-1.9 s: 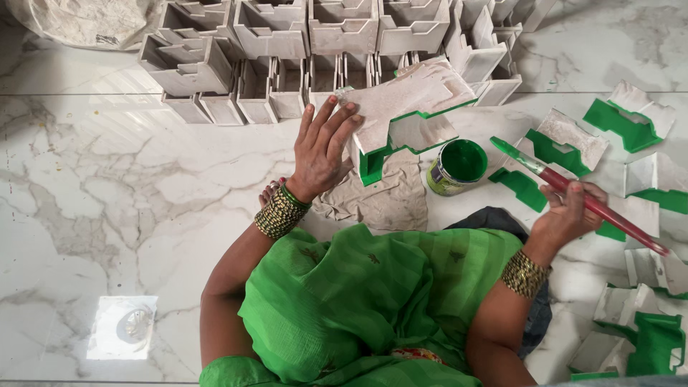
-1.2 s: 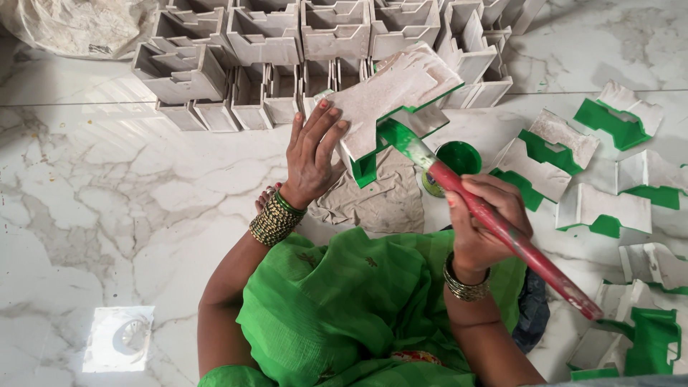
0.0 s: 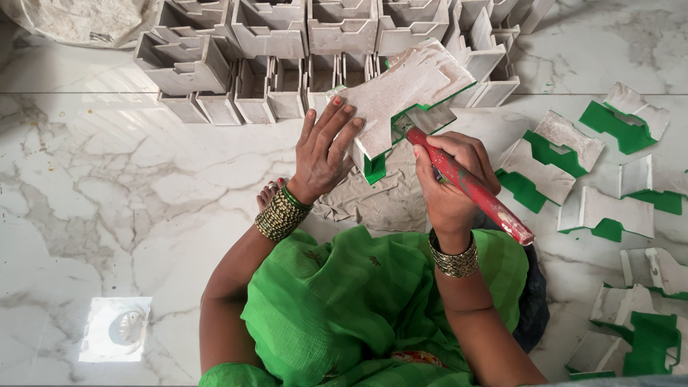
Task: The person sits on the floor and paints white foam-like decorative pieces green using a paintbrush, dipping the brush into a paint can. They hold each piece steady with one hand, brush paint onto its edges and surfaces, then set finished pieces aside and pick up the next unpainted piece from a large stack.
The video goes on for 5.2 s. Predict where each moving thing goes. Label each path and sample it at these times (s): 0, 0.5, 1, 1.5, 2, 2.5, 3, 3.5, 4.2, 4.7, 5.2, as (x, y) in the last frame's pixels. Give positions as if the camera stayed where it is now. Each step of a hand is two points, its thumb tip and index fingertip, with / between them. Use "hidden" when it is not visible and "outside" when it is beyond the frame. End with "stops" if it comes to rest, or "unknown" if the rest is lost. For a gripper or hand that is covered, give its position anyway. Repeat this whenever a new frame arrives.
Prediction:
red-handled paintbrush: (460, 177) (477, 188) (489, 215) (449, 194) (441, 189) (452, 197) (457, 170) (459, 170) (506, 202) (520, 206) (476, 192)
white U-shaped piece with green interior: (403, 106) (406, 108) (402, 104) (404, 105) (404, 105) (401, 103) (401, 105) (400, 104) (394, 100) (392, 100) (389, 98)
left hand: (346, 143)/(357, 120) (346, 144)/(359, 120) (349, 141)/(352, 117) (351, 143)/(354, 119) (348, 143)/(354, 119) (347, 141)/(353, 117) (347, 144)/(357, 119) (349, 144)/(355, 120) (340, 132)/(353, 115) stops
right hand: (416, 145)/(434, 138) (429, 153)/(447, 149) (438, 174)/(457, 170) (401, 157)/(416, 149) (398, 153)/(411, 144) (413, 157)/(425, 149) (419, 137)/(435, 130) (421, 134)/(437, 126) (456, 167)/(473, 162) (464, 174)/(482, 169) (452, 177)/(446, 174)

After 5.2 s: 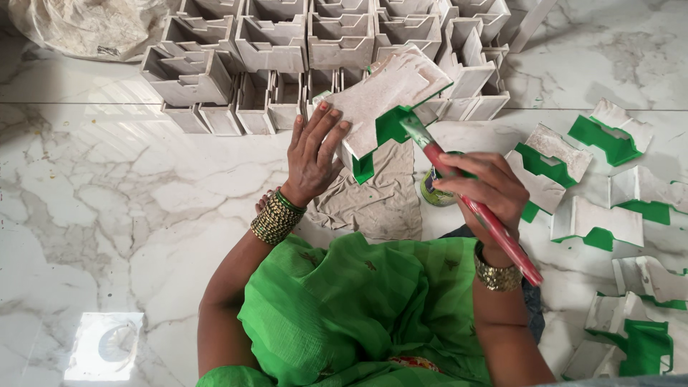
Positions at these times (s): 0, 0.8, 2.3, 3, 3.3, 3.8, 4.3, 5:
red-handled paintbrush: (469, 197) (459, 173) (491, 194) (493, 165) (501, 171) (507, 170) (516, 195) (513, 161)
left hand: (336, 145)/(344, 123) (336, 145)/(347, 126) (336, 144)/(352, 129) (342, 147)/(357, 129) (342, 145)/(357, 130) (342, 145)/(355, 129) (341, 145)/(354, 129) (336, 142)/(350, 125)
right hand: (446, 183)/(440, 179) (440, 165)/(429, 160) (472, 189)/(461, 184) (471, 153)/(461, 149) (477, 160)/(468, 152) (483, 160)/(472, 153) (497, 195)/(483, 184) (475, 138)/(496, 130)

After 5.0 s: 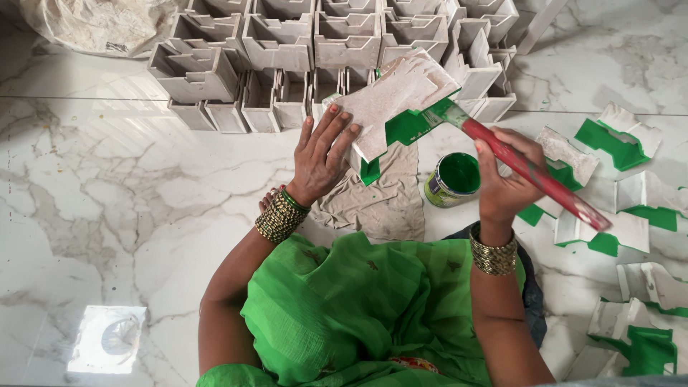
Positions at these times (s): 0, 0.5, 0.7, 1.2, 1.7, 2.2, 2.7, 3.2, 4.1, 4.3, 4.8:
red-handled paintbrush: (518, 163) (522, 160) (555, 179) (515, 142) (512, 150) (508, 171) (497, 183) (494, 189) (552, 208) (512, 206) (529, 196)
white U-shaped piece with green interior: (392, 111) (393, 112) (391, 110) (395, 113) (394, 112) (391, 109) (392, 110) (391, 110) (372, 100) stops
left hand: (340, 141)/(355, 124) (341, 141)/(356, 125) (340, 141)/(355, 124) (344, 144)/(359, 128) (345, 144)/(359, 127) (343, 142)/(357, 124) (343, 142)/(358, 124) (342, 141)/(358, 124) (362, 142)/(315, 94) stops
right hand: (479, 140)/(501, 133) (481, 144)/(500, 139) (502, 155)/(524, 150) (469, 124)/(488, 116) (470, 135)/(486, 129) (468, 153)/(487, 146) (456, 163)/(475, 159) (454, 171)/(471, 166) (518, 176)/(547, 175) (482, 183)/(508, 179) (504, 170)/(529, 169)

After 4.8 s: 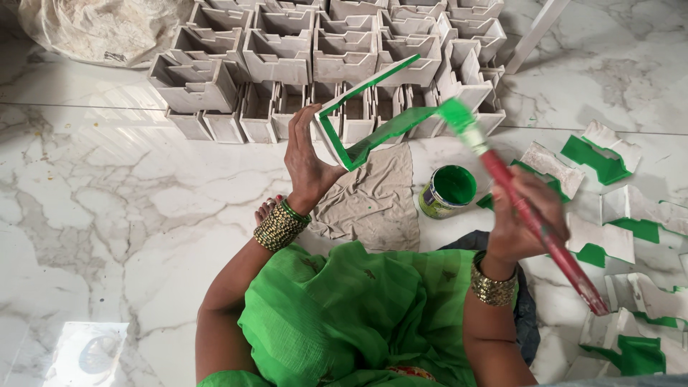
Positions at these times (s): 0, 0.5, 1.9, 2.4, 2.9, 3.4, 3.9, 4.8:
red-handled paintbrush: (522, 206) (540, 204) (459, 208) (467, 197) (495, 206) (532, 212) (511, 207) (495, 198)
white U-shaped piece with green interior: (373, 112) (374, 111) (359, 104) (360, 102) (364, 110) (341, 106) (343, 107) (351, 104)
left hand: (360, 153)/(314, 106) (359, 156)/(315, 107) (316, 135)/(336, 127) (311, 133)/(337, 127) (311, 132)/(347, 132) (295, 136)/(320, 126) (297, 138)/(315, 127) (297, 132)/(323, 122)
right hand: (498, 181)/(522, 180) (522, 188)/(548, 186) (446, 205)/(466, 207) (454, 186)/(470, 184) (485, 201)/(505, 198) (526, 200)/(539, 199) (519, 200)/(522, 196) (501, 195)/(510, 190)

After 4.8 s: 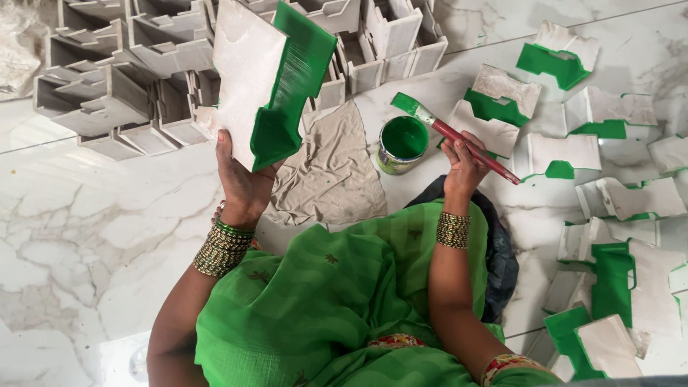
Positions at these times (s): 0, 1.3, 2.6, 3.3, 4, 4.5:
red-handled paintbrush: (456, 138) (430, 149) (425, 154) stops
white U-shaped piece with green interior: (271, 83) (256, 90) (335, 145) (292, 92) (317, 112) (410, 101)
left hand: (218, 131)/(248, 110) (205, 137)/(242, 114) (302, 193)/(273, 124) (288, 150)/(298, 155) (318, 176)/(326, 180) (321, 201)/(338, 206)
right hand: (460, 134)/(468, 126) (454, 145)/(450, 149) (462, 201)/(479, 113) (379, 207)/(360, 149) (346, 189)/(342, 134) (410, 191)/(432, 125)

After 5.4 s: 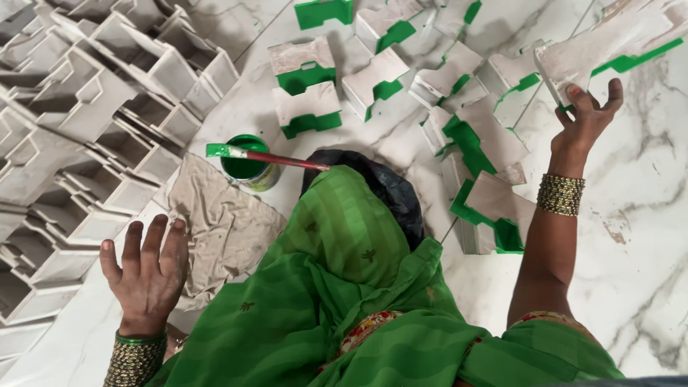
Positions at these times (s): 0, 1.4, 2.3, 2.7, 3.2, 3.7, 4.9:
white U-shaped piece with green interior: (609, 45) (560, 122) stops
left hand: (179, 239)/(175, 221) (163, 229)/(155, 208) (177, 207)/(173, 183) (180, 204)/(176, 181) (182, 200)/(180, 178) (183, 200)/(181, 176) (186, 193)/(188, 170)
right hand: (577, 84)/(620, 76) (514, 145)/(587, 118) (526, 56)/(548, 50) (489, 100)/(497, 51) (486, 75)/(504, 52) (490, 68)/(524, 40) (486, 87)/(495, 60)

